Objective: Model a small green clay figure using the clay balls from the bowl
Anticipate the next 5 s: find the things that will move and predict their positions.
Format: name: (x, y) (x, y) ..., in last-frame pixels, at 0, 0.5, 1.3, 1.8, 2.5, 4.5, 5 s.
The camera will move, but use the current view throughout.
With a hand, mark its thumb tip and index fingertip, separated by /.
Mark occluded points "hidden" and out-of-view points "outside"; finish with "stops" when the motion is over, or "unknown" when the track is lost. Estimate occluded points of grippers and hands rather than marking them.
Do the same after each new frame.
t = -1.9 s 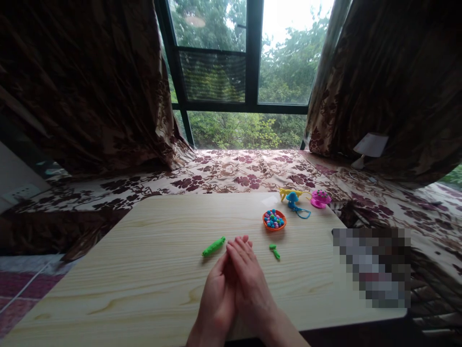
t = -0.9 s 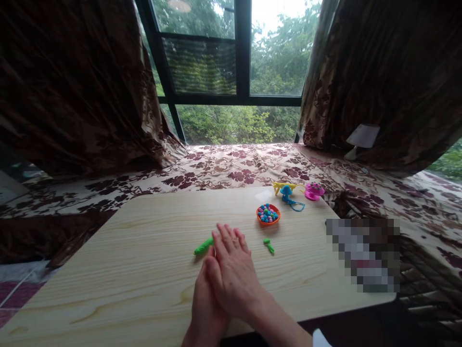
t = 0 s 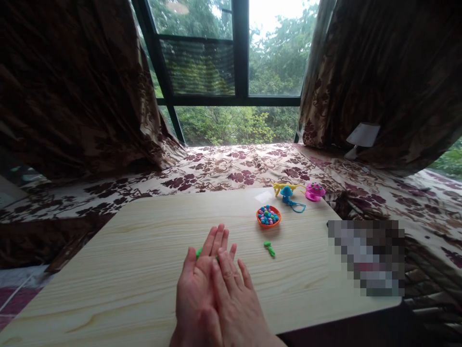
small green clay ball: hidden hidden (239, 250) (232, 259) (220, 271) hidden (258, 258)
left hand: (201, 252)/(216, 231) (206, 250)/(221, 230) (239, 265)/(238, 248) unknown
right hand: (207, 294)/(213, 253) (207, 282)/(210, 247) (240, 255)/(230, 244) (223, 283)/(209, 270) (216, 276)/(210, 253) (221, 257)/(216, 238) (271, 216)/(262, 221)

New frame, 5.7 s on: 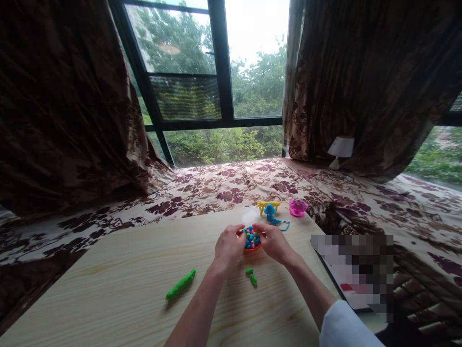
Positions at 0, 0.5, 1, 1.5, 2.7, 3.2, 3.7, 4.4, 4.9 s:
small green clay piece: (249, 272) (250, 270) (226, 285) (201, 300) hidden hidden hidden hidden hidden
small green clay piece: (253, 280) (253, 276) (238, 285) (216, 301) hidden hidden hidden hidden hidden
left hand: (245, 234)/(246, 228) (246, 271)/(255, 270) (224, 290)/(229, 279) (198, 307)/(204, 294) (177, 339)/(204, 313) (208, 276)/(205, 278) (207, 273)/(217, 256) (180, 296)/(193, 264) (192, 285)/(209, 259)
right hand: (261, 233)/(250, 228) (257, 278)/(255, 279) (239, 287)/(233, 282) (207, 312)/(209, 301) outside (196, 299)/(185, 297) (202, 276)/(200, 256) (179, 295)/(186, 264) (197, 287)/(201, 261)

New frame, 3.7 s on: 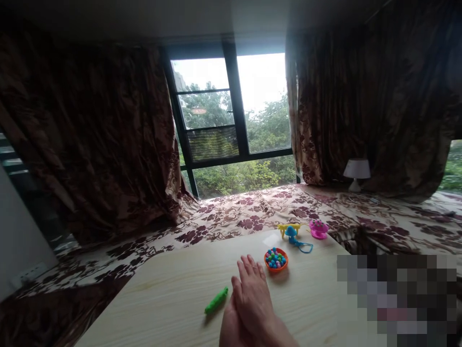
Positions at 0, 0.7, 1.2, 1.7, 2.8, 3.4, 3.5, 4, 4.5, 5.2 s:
left hand: (243, 283)/(249, 270) (225, 295)/(232, 272) (233, 287)/(245, 267) (229, 287)/(244, 267) (240, 287)/(249, 270) (241, 281)/(249, 268) (234, 293)/(242, 279) (218, 312)/(224, 301) (268, 241)/(269, 241) (274, 235)/(274, 236)
right hand: (239, 282)/(236, 265) (224, 296)/(227, 271) (237, 289)/(237, 269) (234, 302)/(232, 279) (238, 306)/(237, 283) (287, 256)/(281, 247) (282, 242)/(279, 238) (270, 239)/(269, 237) (273, 242)/(269, 235) (278, 241)/(277, 240)

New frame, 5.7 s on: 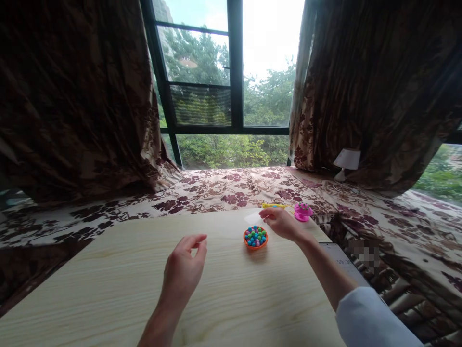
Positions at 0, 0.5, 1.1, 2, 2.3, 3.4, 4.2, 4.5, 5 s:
thick green clay roll: (195, 285) (208, 300) (211, 311) (194, 288) stops
left hand: (208, 241)/(208, 236) (210, 304)/(221, 286) (226, 309)/(229, 311) (228, 290)/(240, 299) (227, 292)/(235, 290) (196, 282)/(227, 254) (192, 285)/(219, 261) (184, 294)/(221, 270) (147, 340)/(141, 309)
right hand: (265, 218)/(259, 215) (227, 314)/(206, 292) (224, 317)/(217, 319) (236, 301)/(233, 298) (238, 307)/(229, 296) (199, 301)/(206, 262) (197, 321)/(201, 278) (209, 320)/(202, 287) (221, 320)/(218, 289)

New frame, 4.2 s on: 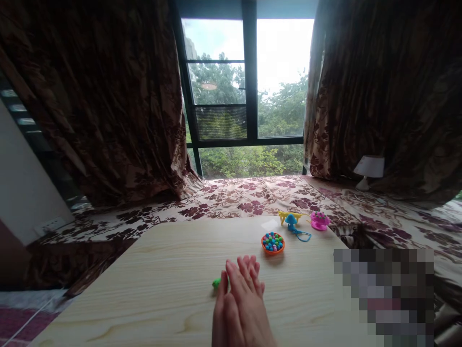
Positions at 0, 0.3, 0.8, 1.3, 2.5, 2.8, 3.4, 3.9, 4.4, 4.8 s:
left hand: (222, 275)/(242, 258) (216, 281)/(244, 266) (186, 320)/(180, 295) (193, 320)/(183, 293) (195, 321)/(186, 292) stops
right hand: (227, 305)/(229, 270) (236, 306)/(229, 278) (244, 311)/(240, 286) (241, 309)/(240, 284) (257, 344)/(248, 306) (241, 318)/(236, 289) outside/(234, 314) outside/(233, 307) (237, 327)/(232, 295) outside/(232, 307)

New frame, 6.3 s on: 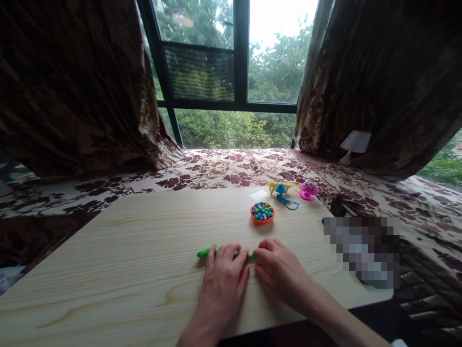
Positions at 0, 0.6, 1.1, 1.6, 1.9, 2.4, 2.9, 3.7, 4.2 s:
green clay lump: (250, 254) (250, 271) (256, 273) (244, 271) (247, 262) (241, 260) (235, 258) (235, 267) (237, 268)
tiny green clay bit: hidden hidden hidden (270, 242) hidden hidden hidden (258, 253) (258, 253)
left hand: (246, 266)/(252, 251) (247, 276)/(251, 274) (251, 269)/(254, 290) (243, 269)/(248, 266) (249, 267)/(248, 258) (251, 265)/(249, 267) (232, 260)/(235, 253) (236, 269)/(237, 258) (236, 274)/(235, 260)
right hand: (261, 266)/(255, 262) (259, 274)/(255, 273) (255, 279)/(251, 280) (274, 247)/(266, 243) (274, 261)/(260, 252) (253, 270)/(249, 272) (262, 252)/(250, 249) (269, 259)/(263, 256) (266, 270)/(258, 260)

